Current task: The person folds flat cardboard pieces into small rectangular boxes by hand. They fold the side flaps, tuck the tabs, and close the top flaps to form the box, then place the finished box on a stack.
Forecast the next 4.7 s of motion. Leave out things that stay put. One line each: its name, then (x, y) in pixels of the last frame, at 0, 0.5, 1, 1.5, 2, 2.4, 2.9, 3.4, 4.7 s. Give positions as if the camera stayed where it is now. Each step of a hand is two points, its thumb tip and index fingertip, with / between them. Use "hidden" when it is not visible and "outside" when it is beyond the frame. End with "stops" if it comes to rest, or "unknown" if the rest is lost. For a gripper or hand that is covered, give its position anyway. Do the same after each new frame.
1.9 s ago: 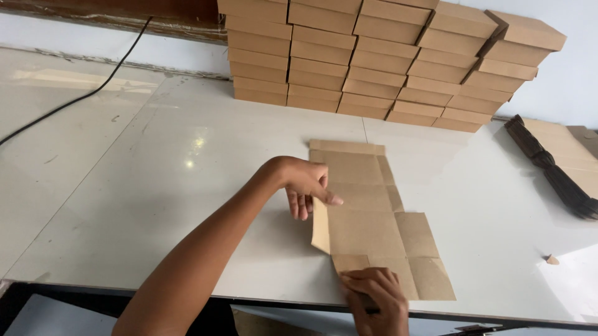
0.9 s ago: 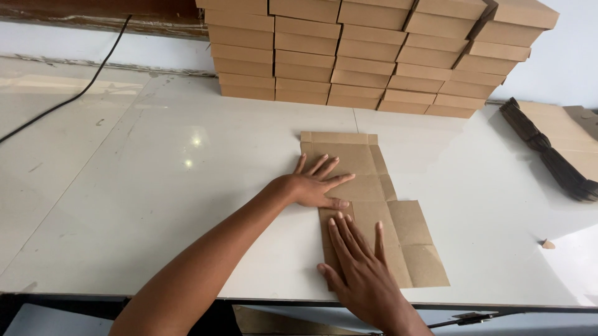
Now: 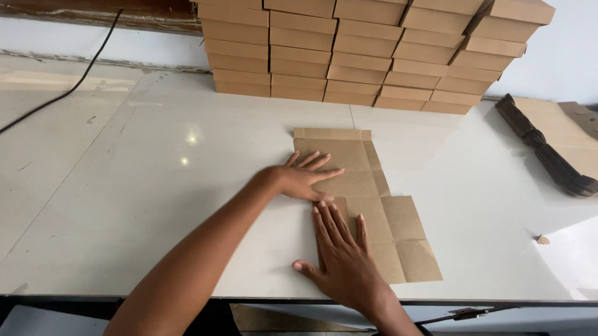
brown cardboard box blank: (353, 201) (354, 213) (353, 211) (349, 209) (352, 210) (351, 216) (347, 216) (352, 214) (356, 215)
left hand: (331, 202)/(342, 171) (284, 200)/(324, 180) (308, 185)/(312, 189) (322, 190)/(331, 167) (319, 174)/(324, 156) (304, 161)/(293, 147) (289, 161)/(278, 123) (313, 165)/(318, 145) (310, 156)/(294, 135)
right hand: (296, 262)/(317, 210) (320, 327)/(302, 249) (348, 271)/(325, 238) (329, 292)/(307, 251) (302, 249)/(311, 201) (299, 255)/(309, 217) (295, 242)/(302, 217) (298, 236)/(301, 212) (302, 231)/(305, 196)

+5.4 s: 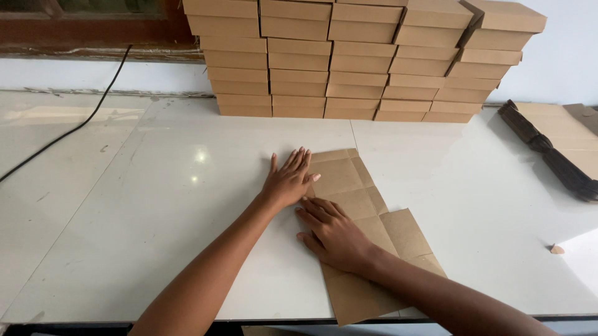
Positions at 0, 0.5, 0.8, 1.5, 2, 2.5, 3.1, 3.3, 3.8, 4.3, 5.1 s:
left hand: (318, 174)/(311, 154) (314, 173)/(322, 160) (328, 173)/(327, 162) (354, 174)/(351, 159) (340, 172)/(343, 161) (334, 170)/(344, 154) (341, 172)/(348, 157) (339, 171)/(345, 159) stops
right hand: (300, 234)/(296, 213) (362, 163)/(369, 149) (356, 165)/(352, 144) (356, 166)/(348, 155) (361, 171)/(358, 157) (360, 168)/(361, 152) (352, 174)/(348, 164) (349, 174)/(347, 161) (370, 201)/(369, 201) (368, 189)/(360, 187) (380, 224)/(392, 212)

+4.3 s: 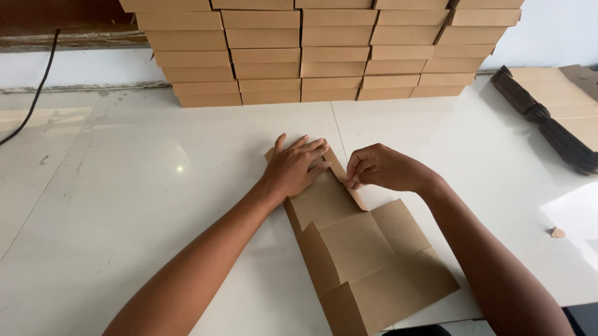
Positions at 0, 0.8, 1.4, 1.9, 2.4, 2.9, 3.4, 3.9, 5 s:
brown cardboard box blank: (340, 220) (340, 220) (331, 210) (329, 208) (329, 207) (326, 204) (322, 204) (322, 202) (347, 240)
left hand: (329, 163)/(328, 150) (329, 162)/(328, 148) (316, 152)/(314, 139) (314, 151)/(314, 139) (312, 150)/(313, 139) (312, 152)/(313, 140) (309, 151)/(312, 141) (308, 150)/(312, 143) outside/(363, 247)
right hand: (356, 182)/(348, 179) (372, 218)/(384, 203) (374, 165)/(368, 176) (360, 197)/(385, 196) (369, 215)/(388, 208) (387, 231)/(406, 221) (386, 246)/(380, 242) (378, 243)/(389, 233) (406, 323)/(393, 217)

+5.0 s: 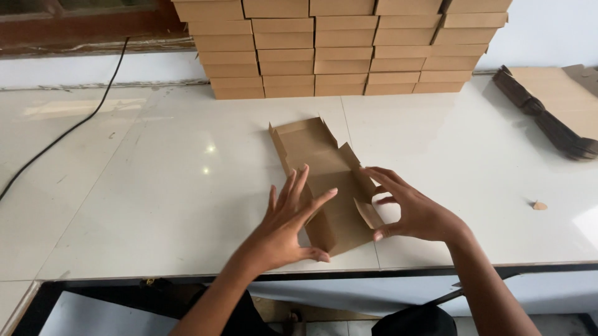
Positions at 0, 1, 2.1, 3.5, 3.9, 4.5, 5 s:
brown cardboard box blank: (322, 182) (306, 150) (329, 138) (323, 141) (322, 145) (320, 148) (335, 152)
left hand: (335, 263)/(335, 187) (286, 169)/(269, 127) (305, 153)/(295, 117) (288, 112)/(286, 99) (280, 108)/(272, 109) (276, 109)/(280, 94) (292, 123)/(286, 93)
right hand: (368, 249)/(366, 171) (346, 143)/(328, 128) (370, 153)/(366, 109) (363, 143)/(376, 91) (359, 137)/(363, 104) (341, 160)/(361, 101) (376, 137)/(365, 140)

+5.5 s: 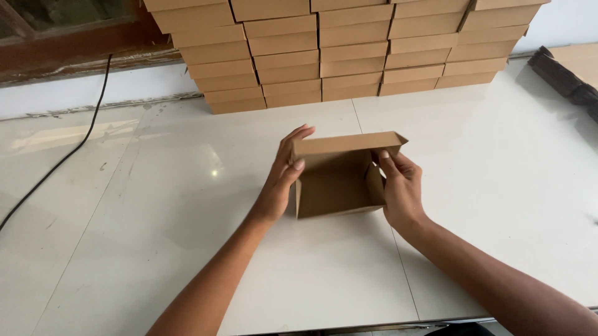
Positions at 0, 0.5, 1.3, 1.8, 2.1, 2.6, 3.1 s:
brown cardboard box blank: (341, 175) (347, 165) (341, 160) (337, 156) (335, 154) (330, 150) (346, 137)
left hand: (302, 161)/(305, 123) (318, 187)/(310, 133) (303, 182)/(307, 141) (301, 179)/(301, 133) (306, 205)/(303, 139) (301, 171)/(300, 143) (308, 163)/(303, 137)
right hand: (382, 149)/(372, 145) (382, 151)/(371, 127) (388, 163)/(378, 141) (375, 172)/(369, 146) (375, 171)/(367, 149) (366, 163)/(362, 149) (385, 143)/(382, 124)

